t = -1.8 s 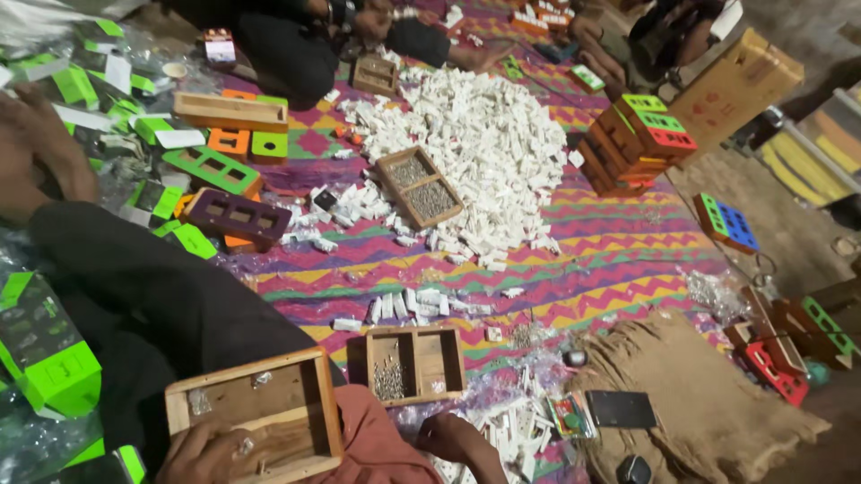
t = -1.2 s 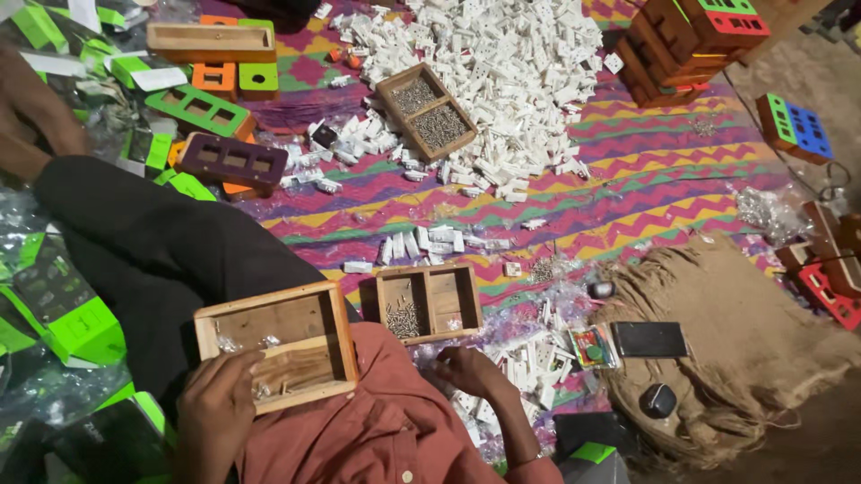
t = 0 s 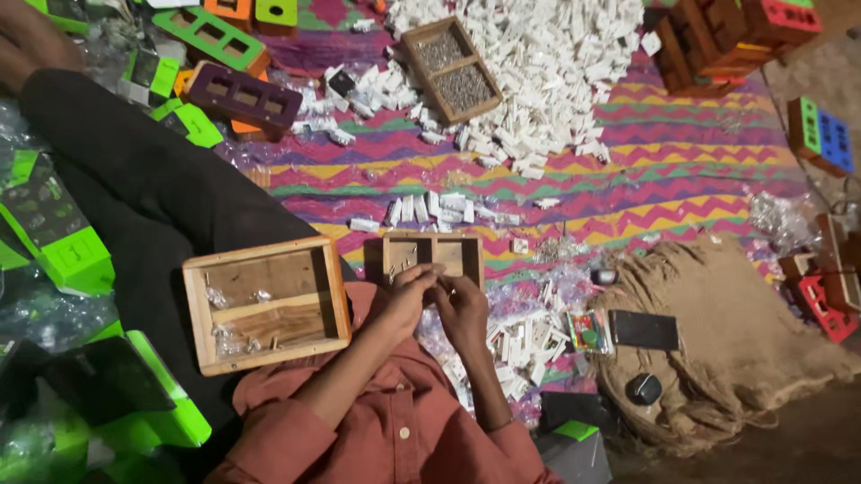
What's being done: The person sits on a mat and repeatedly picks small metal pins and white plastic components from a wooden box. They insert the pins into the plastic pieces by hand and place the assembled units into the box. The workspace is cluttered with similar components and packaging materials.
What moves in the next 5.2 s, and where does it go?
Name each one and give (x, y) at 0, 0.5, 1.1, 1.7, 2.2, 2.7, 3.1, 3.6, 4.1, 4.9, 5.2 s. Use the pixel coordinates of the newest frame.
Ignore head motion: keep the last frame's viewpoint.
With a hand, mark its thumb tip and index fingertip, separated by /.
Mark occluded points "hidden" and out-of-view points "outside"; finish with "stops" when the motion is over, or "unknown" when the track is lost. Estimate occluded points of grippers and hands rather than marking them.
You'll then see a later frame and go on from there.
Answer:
left hand: (431, 275)/(442, 271) (438, 278)/(443, 278) (432, 275)/(435, 280) (440, 291)/(437, 293) (429, 278)/(430, 277) (426, 278)/(429, 277) (428, 274)/(430, 271) (418, 307)/(421, 306) (410, 279)/(416, 257) (424, 265)/(420, 264) (408, 244)/(416, 256)
right hand: (435, 286)/(439, 276) (450, 281)/(448, 284) (439, 284)/(439, 285) (447, 286)/(450, 281) (444, 299)/(442, 292) (436, 294)/(435, 286) (453, 272)/(452, 261) (478, 244)/(477, 251) (478, 312)/(479, 312) (439, 295)/(448, 294) (441, 294)/(442, 290)

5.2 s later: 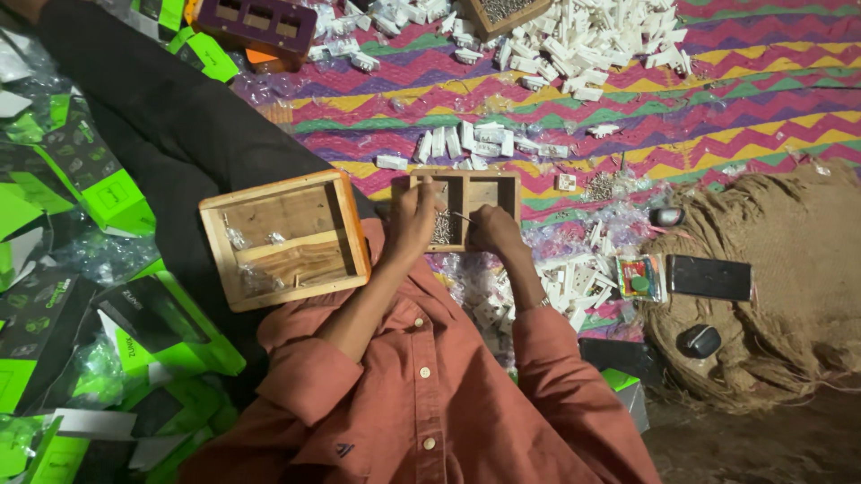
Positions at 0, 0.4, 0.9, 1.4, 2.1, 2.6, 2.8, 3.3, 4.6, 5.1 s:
small clear screw packet: hidden hidden (445, 209) (459, 208) (465, 212) (472, 209) (464, 198) (466, 202) hidden hidden
left hand: (429, 178)/(440, 191) (471, 221)/(452, 252) (441, 189)/(450, 177) (456, 202)/(454, 203) (465, 213)/(455, 177) (469, 214)/(470, 214) (464, 204)/(467, 199) (468, 202)/(469, 208) (470, 212)/(457, 190) (448, 215)/(445, 185)
right hand: (470, 233)/(471, 228) (468, 205)/(464, 201) (443, 217)/(443, 210) (459, 210)/(455, 208) (469, 212)/(468, 216) (483, 203)/(482, 203) (490, 212)/(488, 198) (473, 221)/(471, 215) (577, 164)/(570, 179) (530, 224)/(527, 227)

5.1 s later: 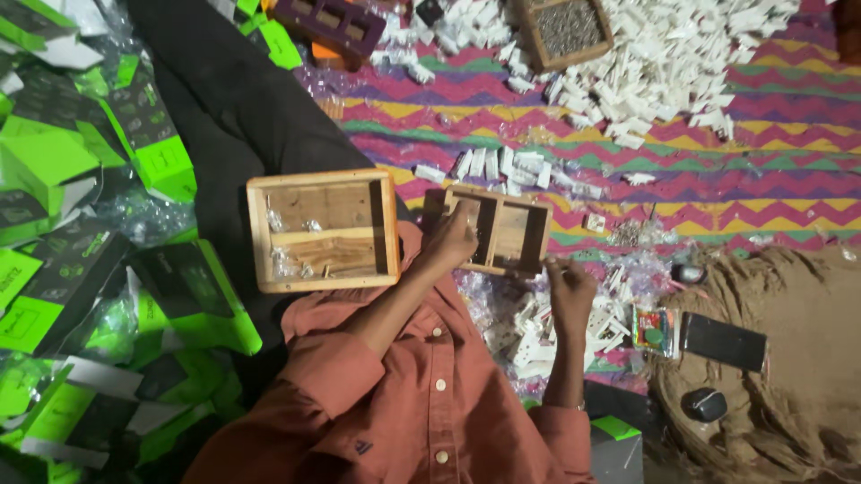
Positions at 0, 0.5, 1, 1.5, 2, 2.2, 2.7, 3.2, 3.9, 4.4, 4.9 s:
thin metal pin: hidden hidden hidden (499, 279) (500, 276) (502, 268) hidden hidden hidden hidden (500, 252)
small clear screw packet: hidden hidden hidden hidden hidden (309, 231) (496, 246) (491, 254) (500, 255) (501, 246) (490, 246)
left hand: (469, 237)/(471, 208) (466, 236)/(472, 216) (517, 297)/(523, 272) (277, 261)/(289, 251) (275, 247)/(279, 241) (309, 225)/(303, 226) (498, 244)/(504, 236) (492, 256)/(497, 230) (496, 255)/(498, 255) (496, 253)/(500, 250) (489, 250)/(492, 244)
right hand: (550, 261)/(546, 263) (500, 319)/(504, 303) (514, 296)/(506, 286) (497, 290)/(501, 276) (496, 286)/(503, 275) (495, 278)/(496, 271) (505, 254)/(506, 246) (498, 256)/(497, 250) (506, 254)/(503, 253) (511, 244)/(506, 254) (501, 266)/(501, 250)

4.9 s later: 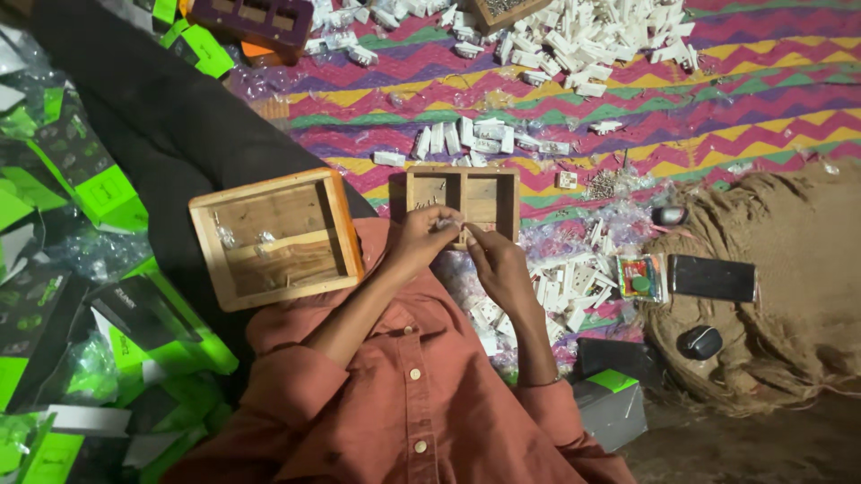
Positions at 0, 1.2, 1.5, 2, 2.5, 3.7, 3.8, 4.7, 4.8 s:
thin metal pin: (467, 227) hidden hidden hidden hidden hidden hidden hidden (447, 194)
small clear screw packet: (457, 223) (454, 228) (453, 229) (447, 205) hidden hidden hidden hidden hidden
small clear screw packet: hidden hidden hidden (432, 212) (436, 219) (441, 209) (443, 208) (440, 194) (437, 193)
left hand: (458, 227)/(461, 220) (449, 238)/(463, 229) (457, 228)/(451, 185) (438, 217)/(438, 193) (450, 223)/(443, 212) (447, 205)/(438, 216) (448, 207)/(434, 217) (439, 186)/(435, 200) (439, 184)/(434, 194)
right hand: (470, 242)/(468, 226) (492, 215)/(495, 210) (458, 226)/(456, 226) (443, 199)/(439, 210) (533, 204)/(535, 204) (452, 241)/(461, 222) (446, 229)/(451, 216) (443, 208)/(446, 202) (443, 209)/(449, 204)

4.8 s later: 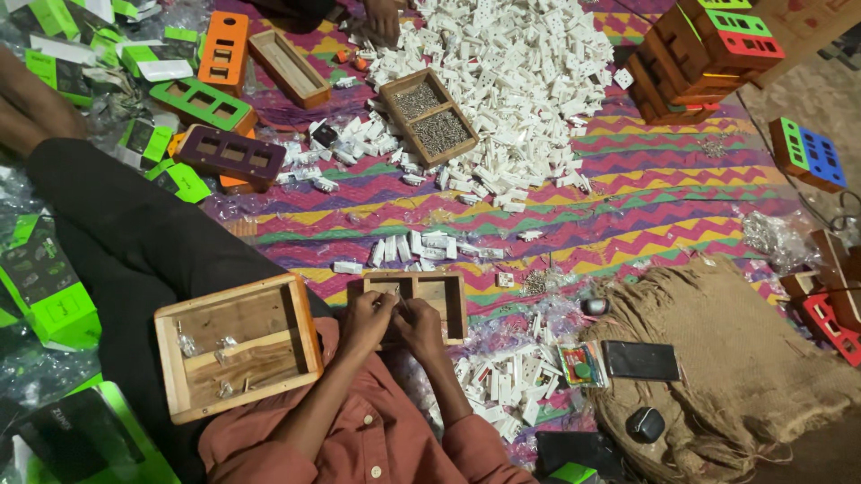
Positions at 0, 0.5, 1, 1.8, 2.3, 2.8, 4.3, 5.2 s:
small clear screw packet: (390, 301) (394, 302) (397, 308) (397, 307) (398, 305) (401, 307) (393, 325) (411, 307)
left hand: (392, 293)/(388, 302) (393, 295)/(390, 303) (389, 299)/(387, 297) (392, 304)/(393, 311) (388, 303)/(384, 307) (400, 309)/(397, 309) (386, 290)/(405, 304) (410, 311)/(410, 312)
right hand: (397, 316)/(402, 311) (399, 317)/(400, 314) (401, 308)/(399, 305) (404, 310)/(403, 308) (403, 306)/(401, 303) (403, 307)/(401, 304) (424, 339)/(422, 333) (425, 302)/(422, 314)

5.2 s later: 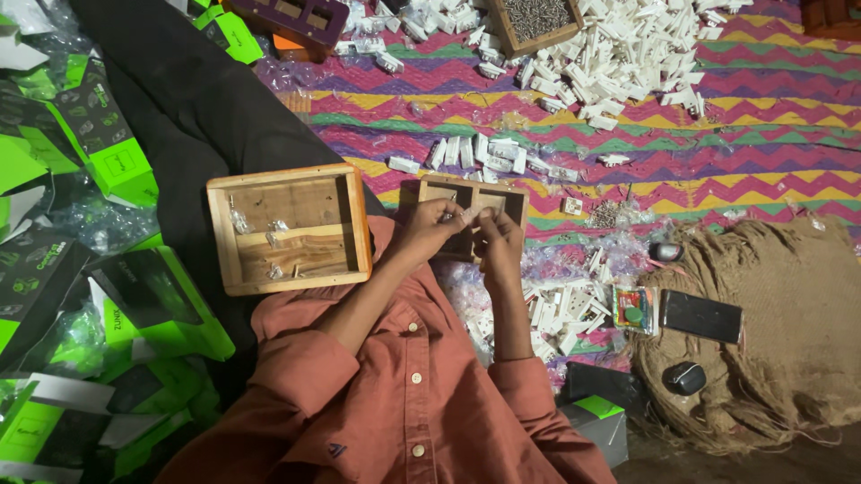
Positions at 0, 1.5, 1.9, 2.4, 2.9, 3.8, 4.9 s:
left hand: (465, 221)/(464, 221) (452, 216)/(461, 211) (458, 213)/(457, 199) (461, 222)/(459, 213) (457, 209)/(454, 209) (446, 204)/(443, 207) (448, 215)/(449, 214)
right hand: (484, 214)/(478, 226) (464, 213)/(461, 206) (475, 214)/(474, 209) (584, 199)/(574, 209) (465, 286)/(474, 287) (467, 273)/(473, 266) (456, 217)/(457, 218)

